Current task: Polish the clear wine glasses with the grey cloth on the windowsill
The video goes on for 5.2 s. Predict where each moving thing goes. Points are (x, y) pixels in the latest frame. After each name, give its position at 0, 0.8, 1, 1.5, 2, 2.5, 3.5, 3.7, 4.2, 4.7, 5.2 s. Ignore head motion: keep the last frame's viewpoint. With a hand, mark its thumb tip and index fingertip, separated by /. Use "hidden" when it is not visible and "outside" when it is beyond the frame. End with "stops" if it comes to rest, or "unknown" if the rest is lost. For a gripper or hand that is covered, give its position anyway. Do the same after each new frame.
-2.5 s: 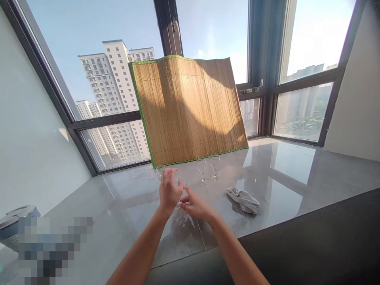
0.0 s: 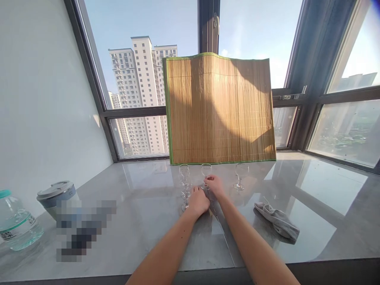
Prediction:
grey cloth: (277, 222) (277, 222) (277, 222) (277, 222) (277, 222) (277, 222) (246, 212) (245, 215) (228, 221) (233, 217) (248, 204)
clear wine glass: (185, 195) (185, 195) (185, 195) (185, 195) (185, 195) (185, 195) (185, 195) (185, 195) (190, 195) (194, 194) (216, 187)
clear wine glass: (241, 175) (242, 174) (240, 173) (225, 175) (205, 181) (201, 183) (199, 185) stops
left hand: (204, 197)/(204, 193) (214, 200)/(212, 189) (215, 200)/(211, 190) (214, 199)/(217, 194) (223, 208)/(224, 200) (221, 206)/(218, 196) (216, 198)/(215, 186) (188, 201)/(173, 187) (199, 202)/(194, 200) (203, 209)/(201, 205) (225, 190)/(225, 189)
right hand: (204, 180)/(204, 180) (236, 178)/(250, 172) (236, 178)/(245, 173) (221, 177)/(227, 172) (204, 185)/(207, 176) (201, 189)/(203, 176) (245, 209)/(245, 193) (251, 214)/(252, 192) (233, 223)/(226, 197) (241, 222)/(234, 196) (249, 204)/(249, 179)

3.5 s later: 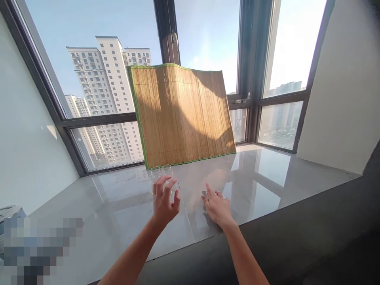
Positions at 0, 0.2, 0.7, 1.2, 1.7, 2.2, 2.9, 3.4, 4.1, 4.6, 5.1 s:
grey cloth: (207, 199) (206, 202) (192, 209) (196, 206) (202, 191) (199, 175) (202, 191) (195, 183) (206, 185) (212, 177) (201, 189)
clear wine glass: (157, 194) (157, 194) (160, 195) (163, 193) (184, 183) (186, 179) (186, 179) (191, 181) (197, 188) (200, 182) (196, 194)
left hand: (176, 191)/(176, 181) (156, 199)/(142, 190) (167, 198)/(165, 199) (170, 204)/(169, 202) (190, 184)/(190, 183) (189, 184)/(189, 187) (189, 185)/(190, 185) (188, 189)/(189, 193) (190, 189)/(194, 188) (195, 188)/(195, 188) (197, 189)/(195, 195)
right hand: (205, 196)/(206, 184) (210, 199)/(210, 182) (195, 210)/(189, 190) (201, 208)/(195, 188) (202, 191)/(200, 171) (197, 179)/(196, 157) (205, 194)/(205, 177) (200, 188)/(196, 172) (209, 189)/(202, 176) (211, 177)/(214, 167) (200, 192)/(199, 181)

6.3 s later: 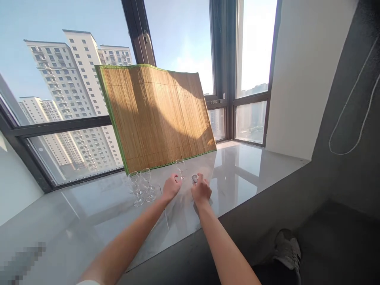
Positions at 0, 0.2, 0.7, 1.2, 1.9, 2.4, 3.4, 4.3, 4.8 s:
grey cloth: (195, 179) (191, 180) (189, 182) (186, 185) (182, 186) (179, 187) (179, 187) (179, 187) (179, 181)
clear wine glass: (137, 191) (137, 191) (137, 191) (137, 191) (137, 191) (137, 191) (137, 191) (137, 189) (164, 175)
left hand: (179, 181)/(177, 179) (145, 202)/(144, 200) (139, 224)/(136, 224) (142, 222)/(137, 223) (140, 221)/(136, 224) (139, 218)/(135, 224) (127, 205)/(121, 200) (139, 198)/(140, 194) (165, 182)/(167, 180)
right hand: (198, 185)/(197, 176) (195, 185)/(194, 176) (191, 186)/(191, 178) (189, 188)/(188, 181) (185, 191)/(182, 182) (183, 193)/(180, 185) (183, 191)/(179, 182) (182, 191)/(179, 183) (182, 184)/(179, 176)

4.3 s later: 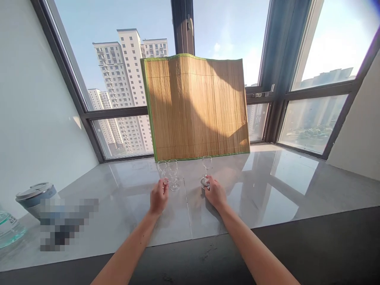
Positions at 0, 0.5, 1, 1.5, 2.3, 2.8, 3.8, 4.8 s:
grey cloth: (205, 183) (205, 177) (205, 176) (201, 178) (207, 176) (209, 179) (214, 173) (198, 187)
clear wine glass: (166, 176) (192, 167) (188, 169) (191, 171) (197, 172) (197, 173) (197, 173) (206, 165)
left hand: (167, 184)/(168, 181) (192, 175)/(193, 174) (187, 178)/(189, 177) (188, 179)/(189, 177) (192, 179)/(193, 177) (195, 181)/(195, 184) (196, 180)/(197, 183) (172, 174)/(161, 167)
right hand: (208, 187)/(205, 179) (208, 180)/(205, 172) (207, 180)/(205, 174) (204, 181)/(201, 170) (207, 177)/(208, 170) (209, 173)/(209, 167) (215, 169)/(218, 165) (199, 188)/(195, 177)

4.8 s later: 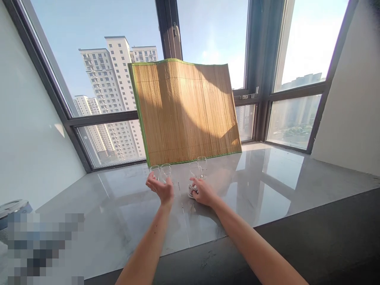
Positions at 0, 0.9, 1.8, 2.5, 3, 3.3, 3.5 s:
grey cloth: (194, 191) (198, 186) (197, 179) (196, 184) (191, 191) (191, 192) (192, 188)
clear wine glass: hidden (172, 176) (187, 185) (187, 186) (182, 191) (182, 191) (182, 187)
left hand: (166, 179)/(153, 173) (179, 184)/(175, 176) (183, 189)/(190, 185) (182, 187)/(186, 183) (176, 187)/(183, 184) stops
right hand: (195, 192)/(190, 181) (200, 187)/(201, 180) (201, 183)/(198, 171) (193, 186)/(195, 174) (193, 195)/(188, 178) (192, 200)/(187, 178) (193, 193)/(189, 176)

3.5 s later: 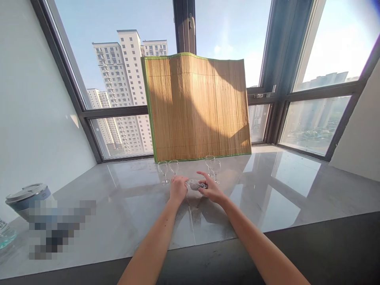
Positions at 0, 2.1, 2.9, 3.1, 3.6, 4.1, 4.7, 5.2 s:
grey cloth: (199, 186) (191, 189) (193, 188) (193, 188) (199, 181) (207, 177) (201, 182) (204, 177)
clear wine glass: (173, 169) (173, 168) (176, 170) (177, 170) (193, 177) (196, 178) (194, 182) (191, 176)
clear wine glass: (193, 184) (202, 166) stops
left hand: (185, 183)/(191, 182) (177, 178)/(172, 172) unknown
right hand: (200, 191)/(197, 174) (194, 196)/(192, 188) (195, 192)/(194, 180) (195, 192)/(194, 180) (202, 183)/(201, 171) (208, 179)/(209, 167) (202, 186)/(201, 172) (207, 181)/(207, 170)

